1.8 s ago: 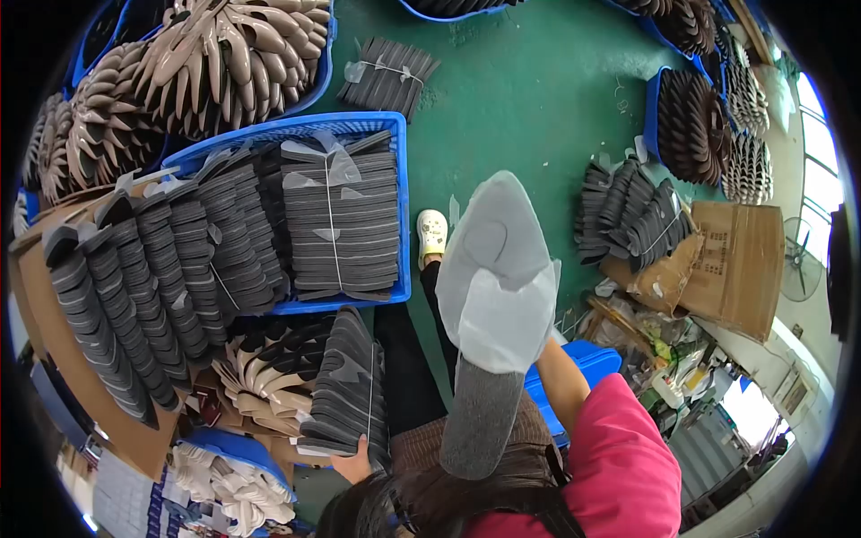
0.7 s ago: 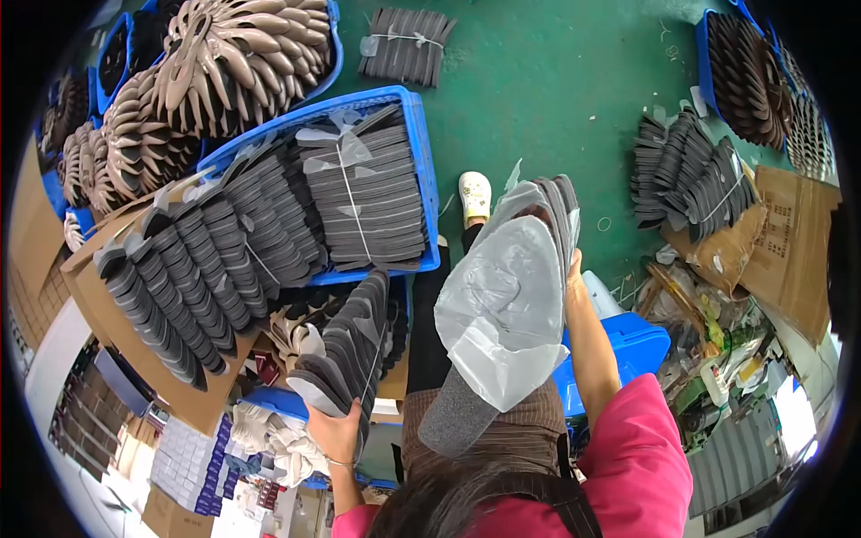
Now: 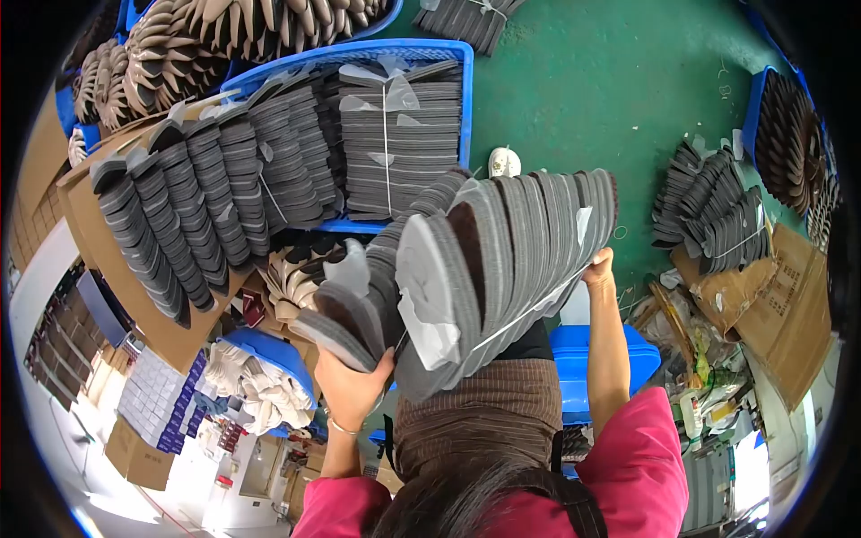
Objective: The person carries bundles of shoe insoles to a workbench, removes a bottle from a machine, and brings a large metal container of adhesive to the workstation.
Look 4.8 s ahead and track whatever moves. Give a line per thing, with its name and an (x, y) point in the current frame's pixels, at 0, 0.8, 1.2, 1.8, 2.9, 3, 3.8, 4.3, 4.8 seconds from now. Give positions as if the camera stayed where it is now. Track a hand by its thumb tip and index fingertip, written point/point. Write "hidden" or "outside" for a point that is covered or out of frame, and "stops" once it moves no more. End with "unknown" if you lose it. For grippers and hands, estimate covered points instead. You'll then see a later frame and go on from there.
tied bundle of grey insoles: (509, 269) (469, 335) (440, 430) (431, 463) (495, 491) (485, 491) (488, 498) (537, 493) (627, 482)
tied bundle of grey insoles: (366, 289) (360, 259) (313, 237) (287, 243) (530, 493) (530, 500) (550, 518) (575, 513) (603, 510)
left hand: (388, 353)/(335, 321) (354, 331)/(321, 308) (335, 328)/(295, 306) (328, 328)/(280, 306) (510, 497)/(535, 499) (511, 503)/(537, 506) (546, 522)/(559, 517) (570, 516)/(580, 514) (591, 514)/(599, 511)
right hand: (597, 261)/(571, 231) (598, 397)/(582, 322) outside outside (474, 523)/(489, 531) (467, 518)/(480, 526) (481, 511)/(482, 518) (533, 508)/(538, 515) (612, 508)/(617, 515)

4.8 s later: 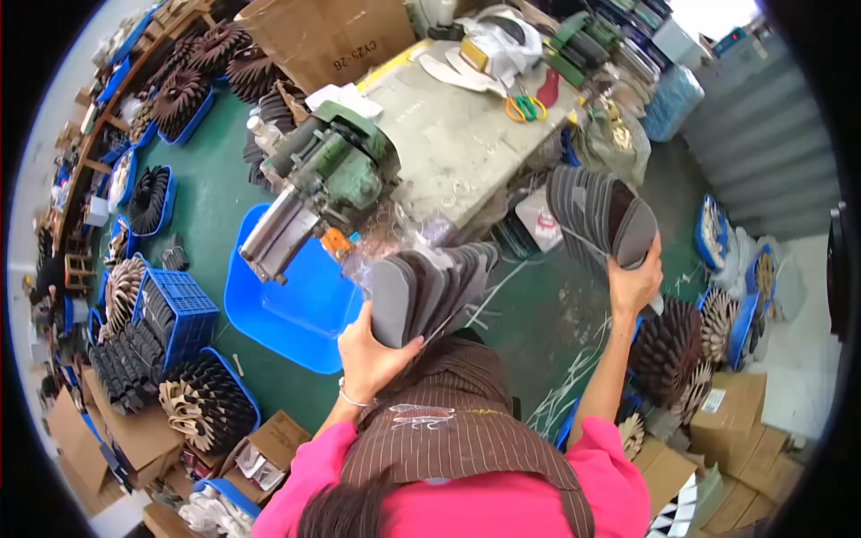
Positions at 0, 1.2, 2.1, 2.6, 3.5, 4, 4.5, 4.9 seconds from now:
tied bundle of grey insoles: (599, 218) (506, 80) stops
tied bundle of grey insoles: (428, 289) (467, 126) (420, 142) stops
translucent white plastic bottle: (266, 134) (266, 134) (266, 134) (266, 134) (266, 134) (263, 140) (358, 75) (423, 190)
left hand: (421, 337)/(384, 302) (431, 138)/(399, 156) (357, 341)/(348, 342) (371, 333)/(360, 332) (393, 330)/(383, 338) (455, 361)/(454, 368) (374, 331)/(367, 337) (361, 239)/(369, 243)
right hand: (620, 256)/(658, 228) (496, 94)/(501, 78) (359, 194)/(347, 187) (334, 171)/(343, 159) (285, 137)/(278, 109) (272, 148)/(259, 134) (362, 72)/(348, 72) (403, 180)/(412, 195)

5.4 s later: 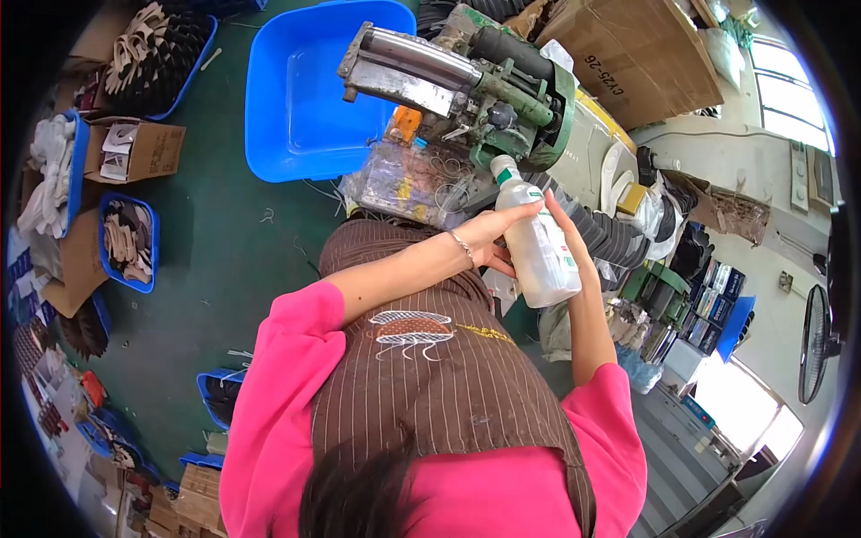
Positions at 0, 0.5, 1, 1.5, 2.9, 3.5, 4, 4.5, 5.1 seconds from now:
translucent white plastic bottle: (535, 238) (532, 235) (531, 234) (530, 235) (535, 240) (619, 176) (536, 6) (528, 18) (528, 18)
left hand: (541, 202)/(530, 225) (536, 202)/(532, 218) (530, 202)/(531, 218) (523, 205)/(526, 222) (538, 218)/(533, 232) (354, 171)/(354, 170) (348, 321)/(344, 320) (344, 298)/(339, 297) (270, 226)/(267, 224)
right hand: (550, 196)/(522, 210) (538, 210)/(522, 213) (533, 210)/(520, 214) (529, 216)/(517, 219) (538, 225)/(520, 225) (620, 213)/(621, 153) (529, 22)/outside (576, 44)/(586, 22) (598, 481)/(602, 479)

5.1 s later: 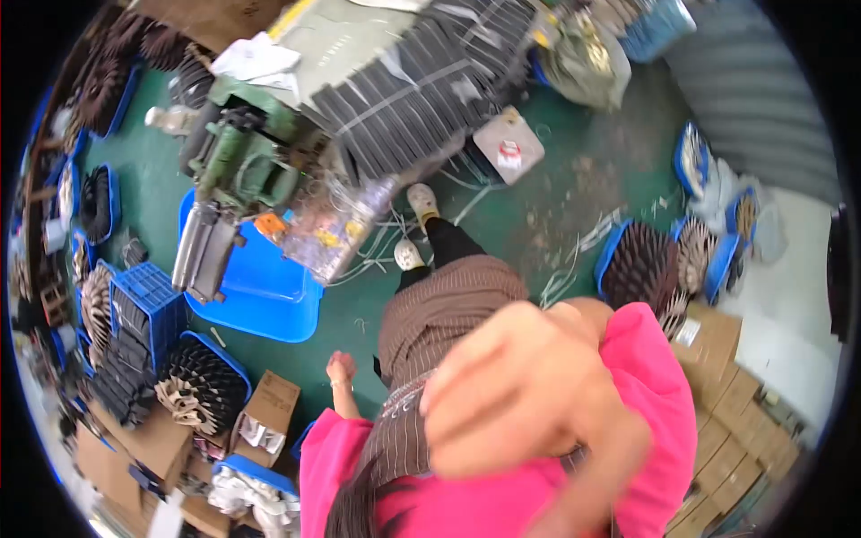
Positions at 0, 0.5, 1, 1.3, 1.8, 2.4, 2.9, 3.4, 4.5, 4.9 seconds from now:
large square metal adhesive can with red handle: (503, 147) (503, 147) (503, 147) (503, 147) (503, 147) (509, 145) (526, 153) (524, 203) (394, 204) (371, 207)
left hand: (338, 351)/(339, 350) (376, 290)/(372, 290) (507, 159)/(507, 148) (498, 125)/(500, 105) (506, 52)/(500, 54) (520, 154)/(515, 150) (543, 161)/(533, 164) (622, 182)/(610, 193) (273, 240)/(273, 249) (241, 239)/(245, 256)
right hand: (502, 484)/(475, 495) (706, 375)/(710, 380) (570, 221)/(565, 213) (535, 230)/(533, 224) (524, 221)/(523, 216) (524, 220)/(523, 214) (545, 224)/(541, 222) (563, 208)/(543, 212) (580, 191)/(564, 210) (610, 170)/(593, 198)

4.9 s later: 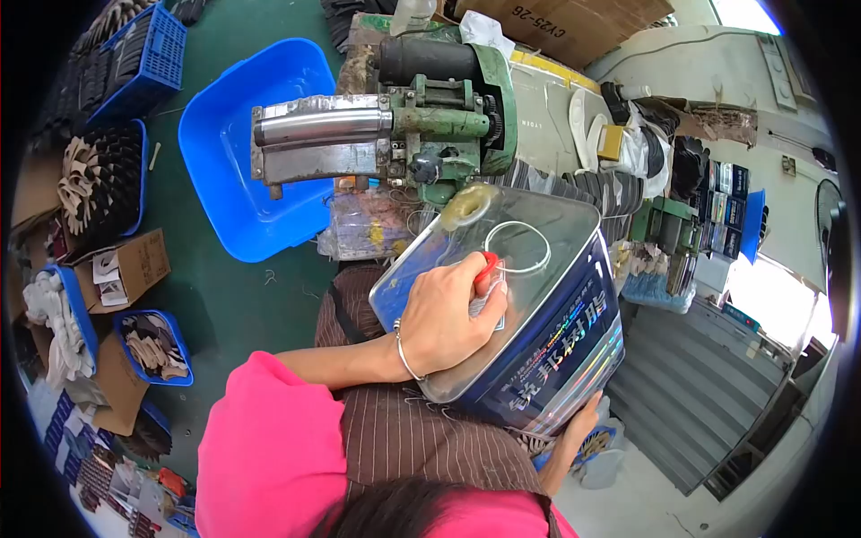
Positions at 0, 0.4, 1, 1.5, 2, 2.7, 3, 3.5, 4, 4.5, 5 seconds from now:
large square metal adhesive can with red handle: (509, 309) (511, 306) (513, 303) (517, 304) (518, 301) (513, 301) (509, 298) (515, 294) (514, 293) (574, 310) (505, 285)
left hand: (498, 285)/(477, 291) (469, 261)/(450, 270) (447, 254)/(434, 258) (422, 236)/(413, 249) (410, 227)/(403, 245) (405, 223)/(396, 242) (404, 221)/(395, 238) (400, 216)/(393, 234) (398, 210)/(391, 232) unknown
right hand: (603, 393)/(577, 393) (627, 402)/(601, 401) (639, 407)/(613, 407) (662, 413)/(637, 415) (674, 411)/(651, 418) (682, 408)/(653, 416) (687, 406)/(653, 421) (699, 400)/(671, 413) (707, 393)/(683, 407) (711, 381)/(682, 410) (713, 374)/(682, 407)

